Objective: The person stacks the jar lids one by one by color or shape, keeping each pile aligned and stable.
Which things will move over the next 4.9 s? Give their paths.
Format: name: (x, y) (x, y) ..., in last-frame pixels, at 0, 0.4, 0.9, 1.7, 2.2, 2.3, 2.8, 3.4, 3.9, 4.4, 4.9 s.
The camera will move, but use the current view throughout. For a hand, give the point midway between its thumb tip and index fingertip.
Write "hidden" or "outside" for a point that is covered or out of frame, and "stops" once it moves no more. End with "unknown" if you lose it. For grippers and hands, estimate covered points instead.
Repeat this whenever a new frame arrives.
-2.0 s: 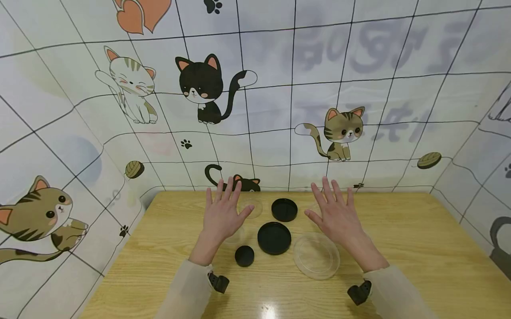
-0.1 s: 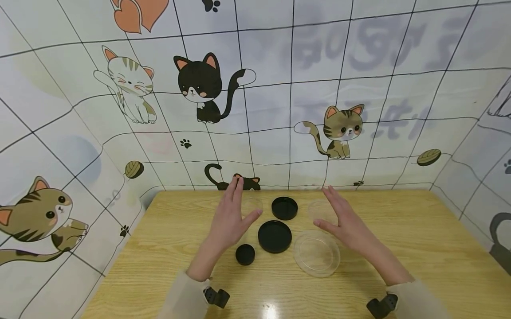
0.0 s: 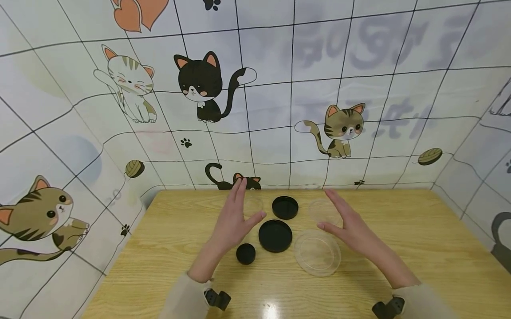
large clear plastic lid: (318, 253) (318, 253) (318, 253) (318, 253) (319, 257) (320, 258) (321, 263) (321, 263) (306, 269) (283, 279) (275, 286)
left hand: (258, 196) (278, 213) (293, 233) (301, 261) (302, 264) (303, 266) (304, 268) (305, 267) (290, 274) (268, 283) (259, 288)
right hand: (325, 207) (336, 222) (338, 241) (336, 250) (337, 257) (338, 259) (338, 264) (339, 264) (326, 271) (303, 277) (295, 283)

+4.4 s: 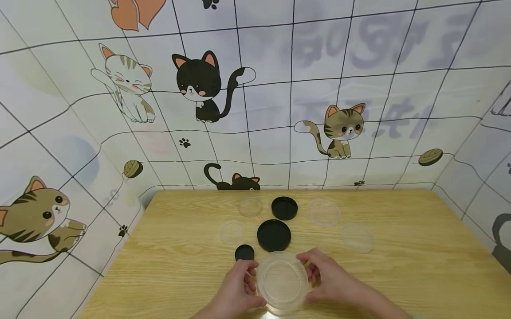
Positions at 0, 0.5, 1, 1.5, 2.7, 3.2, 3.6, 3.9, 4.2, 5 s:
large clear plastic lid: (282, 281) (274, 287) stops
left hand: (266, 285) (258, 290) (254, 290) (254, 289) (293, 215) (308, 203) (314, 211) (316, 215) stops
right hand: (303, 279) (295, 285) (292, 286) (292, 285) (325, 221) (339, 203) (340, 205) (338, 210) (337, 211) (338, 217)

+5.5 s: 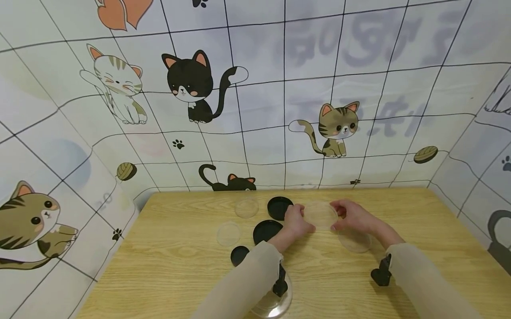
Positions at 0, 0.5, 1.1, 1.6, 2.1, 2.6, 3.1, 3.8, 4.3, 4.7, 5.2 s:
medium translucent plastic lid: (320, 215) (322, 214) (321, 213) (308, 223) (285, 242) (270, 267) (264, 282) stops
left hand: (313, 219) (316, 216) (314, 216) (299, 227) (275, 247) (261, 272) (256, 287) (255, 292) (254, 291) (254, 291) (255, 287)
right hand: (334, 216) (336, 216) (337, 215) (324, 226) (302, 244) (288, 268) (280, 281) (278, 286) (277, 286) (276, 285) (277, 280)

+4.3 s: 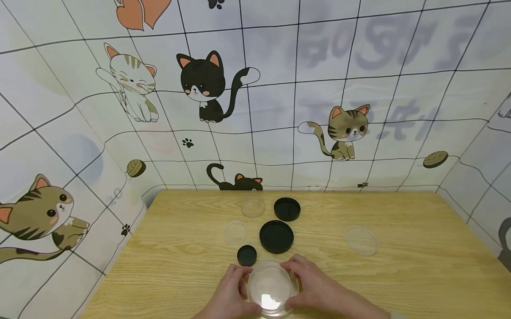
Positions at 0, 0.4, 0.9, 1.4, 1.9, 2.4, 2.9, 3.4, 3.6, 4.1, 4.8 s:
left hand: (260, 291) (261, 291) (262, 287) (265, 271) (289, 249) (333, 235) (351, 230) (353, 235) (353, 236) (353, 239) (355, 242)
right hand: (284, 286) (283, 286) (284, 281) (289, 268) (309, 249) (348, 240) (390, 235) (390, 243) (386, 243) (377, 244) (376, 246)

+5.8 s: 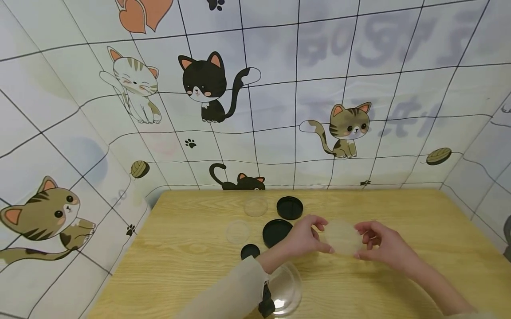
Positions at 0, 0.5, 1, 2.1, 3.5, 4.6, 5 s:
thin translucent plastic lid: (342, 237) (322, 250) (300, 261) (271, 283) stops
left hand: (335, 238) (315, 250) (293, 263) (262, 286) (251, 261) (236, 195) (237, 195)
right hand: (358, 242) (338, 252) (315, 263) (283, 283) (287, 261) (270, 198) (266, 196)

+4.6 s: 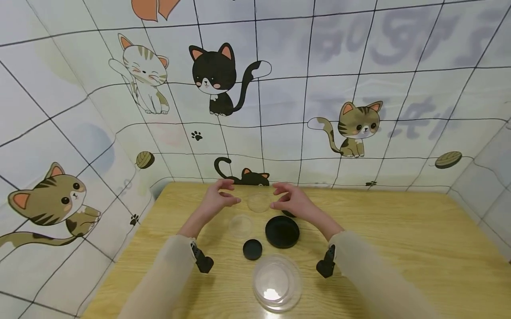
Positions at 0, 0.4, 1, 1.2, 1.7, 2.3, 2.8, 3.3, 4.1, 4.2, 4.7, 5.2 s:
small clear plastic lid: (258, 202) (258, 202) (258, 202) (258, 202) (255, 201) (252, 200) (253, 200) (257, 199) (270, 233) (272, 237) (272, 263) (273, 275)
left hand: (241, 190) (242, 190) (244, 194) (245, 196) (248, 199) (246, 202) (248, 201) (251, 201) (263, 235) (264, 240) (265, 267) (266, 280)
right hand: (275, 194) (271, 193) (269, 196) (269, 197) (265, 201) (261, 202) (262, 202) (269, 201) (284, 235) (286, 240) (286, 266) (284, 278)

